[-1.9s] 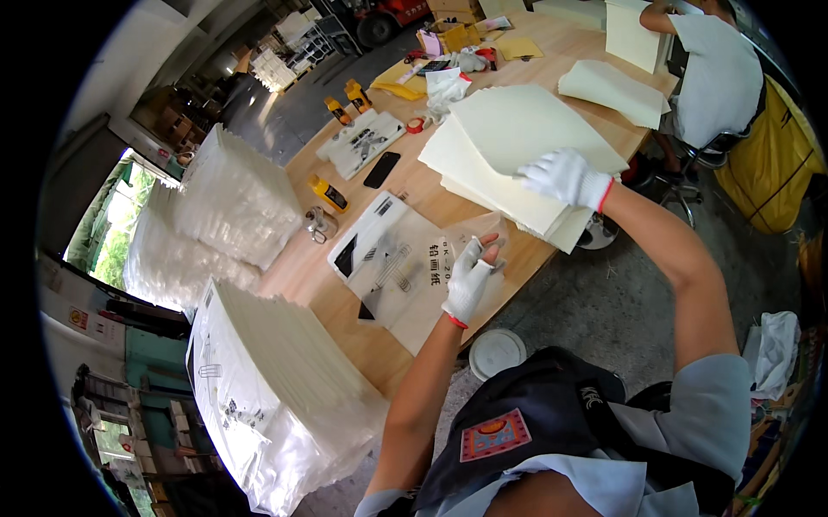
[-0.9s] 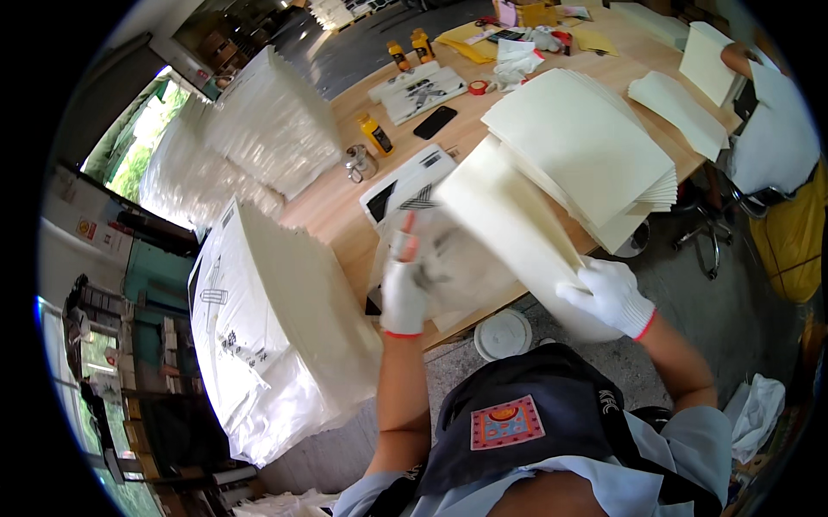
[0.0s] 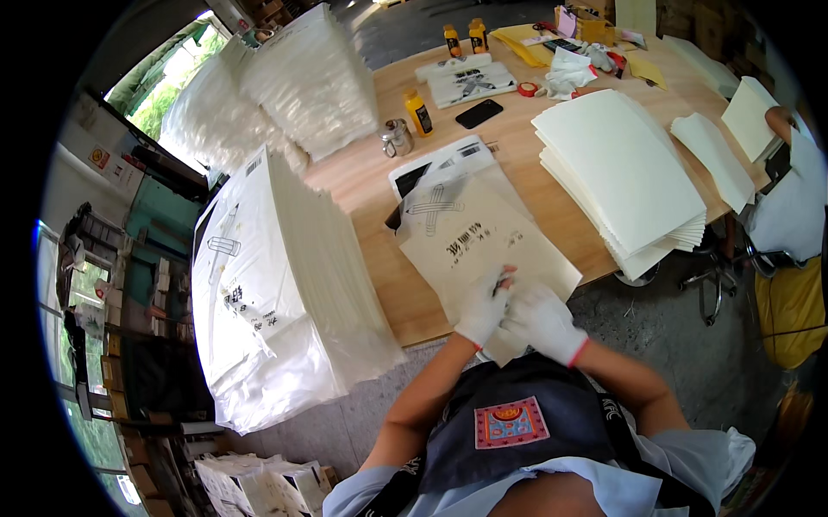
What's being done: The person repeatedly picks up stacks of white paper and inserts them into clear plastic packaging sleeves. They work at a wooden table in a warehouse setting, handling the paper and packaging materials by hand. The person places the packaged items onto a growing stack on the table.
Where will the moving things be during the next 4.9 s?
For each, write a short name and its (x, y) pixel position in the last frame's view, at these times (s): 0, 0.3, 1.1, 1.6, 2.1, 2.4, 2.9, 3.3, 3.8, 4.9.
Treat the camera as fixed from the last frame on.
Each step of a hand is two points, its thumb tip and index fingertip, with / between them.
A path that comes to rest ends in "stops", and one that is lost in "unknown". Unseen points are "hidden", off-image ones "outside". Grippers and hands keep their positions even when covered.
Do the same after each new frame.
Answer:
batch of white paper sheets: (489, 261) (489, 280) (491, 260) (459, 252) (240, 266) stops
clear printed plastic sleeve: (468, 235) (481, 255) (493, 270) (460, 258) (243, 286) stops
clear printed plastic sleeve: hidden hidden (466, 226) (466, 226) (466, 226) (466, 226) (481, 224) (492, 222) (482, 227) (525, 224)
left hand: (514, 289)/(517, 277) (488, 335)/(486, 330) (447, 390)/(441, 392) (459, 333)/(454, 328) (209, 382)/(204, 374) (387, 373)/(384, 369) (494, 274)/(488, 275) (485, 245)/(482, 251) (474, 211)/(473, 202) (555, 255)/(559, 248)
right hand: (509, 323)/(512, 302) (558, 301)/(565, 296) (576, 361)/(584, 366) (524, 313)/(510, 311) (308, 295)/(349, 298) (441, 353)/(455, 362) (524, 341)/(523, 351) (506, 250)/(499, 256) (513, 247)/(515, 254) (636, 250)/(639, 239)

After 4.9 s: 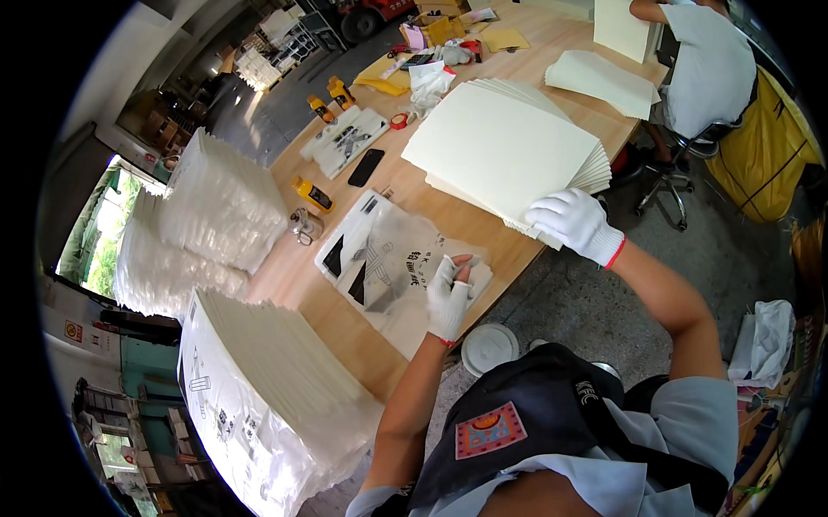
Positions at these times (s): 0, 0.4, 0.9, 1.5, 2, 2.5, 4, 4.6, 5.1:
batch of white paper sheets: (502, 149) (499, 214) (462, 207) (460, 302) (420, 308) (431, 331) (211, 400) (215, 391) (215, 391)
clear printed plastic sleeve: (404, 269) (390, 278) (396, 306) (348, 306) (372, 297) (401, 313) (217, 418) (221, 406) (221, 406)
white glove with red cuff: hidden hidden hidden hidden hidden hidden hidden (441, 403) (440, 380)
left hand: (468, 268)/(470, 259) (449, 264)/(452, 254) (490, 308)/(466, 266) (464, 370)/(467, 350) (444, 323)/(444, 303) (419, 396)/(420, 399) (236, 495)/(236, 492) (414, 377)/(421, 364) (419, 388)/(432, 369)
right hand: (541, 223)/(537, 212) (519, 300)/(514, 268) (505, 276)/(510, 264) (482, 295)/(485, 296) (466, 340)/(454, 315) (516, 326)/(520, 320) (263, 390)/(287, 394) (430, 355)/(423, 363) (431, 295)/(422, 300)

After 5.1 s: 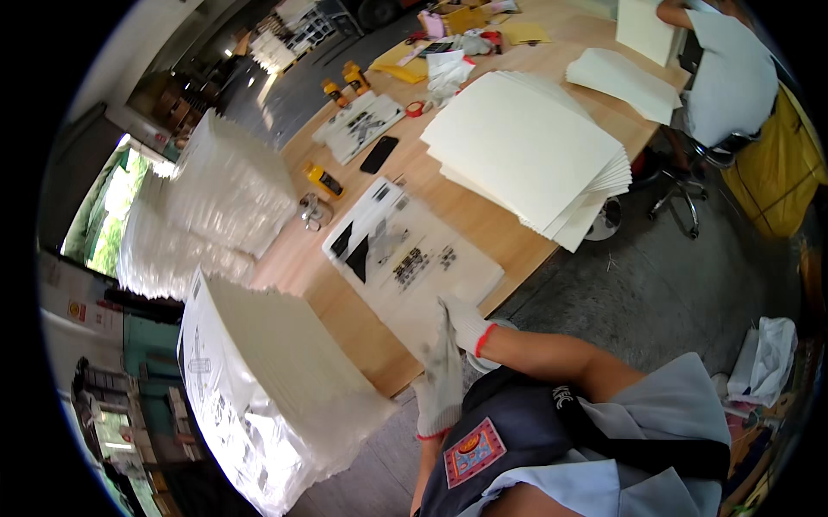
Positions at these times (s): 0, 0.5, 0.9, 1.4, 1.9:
white glove with red cuff: (440, 381) (410, 256) stops
white glove with red cuff: hidden hidden (490, 329) (516, 342) (399, 294)
left hand: (419, 391)/(431, 371) (402, 345)/(402, 329) (426, 298)/(434, 303) (471, 289)/(475, 296) (382, 270)/(377, 265)
right hand: (431, 297)/(422, 302) (412, 320)/(397, 317) (470, 303)/(453, 301) (493, 309)/(471, 297) (498, 356)/(476, 351)

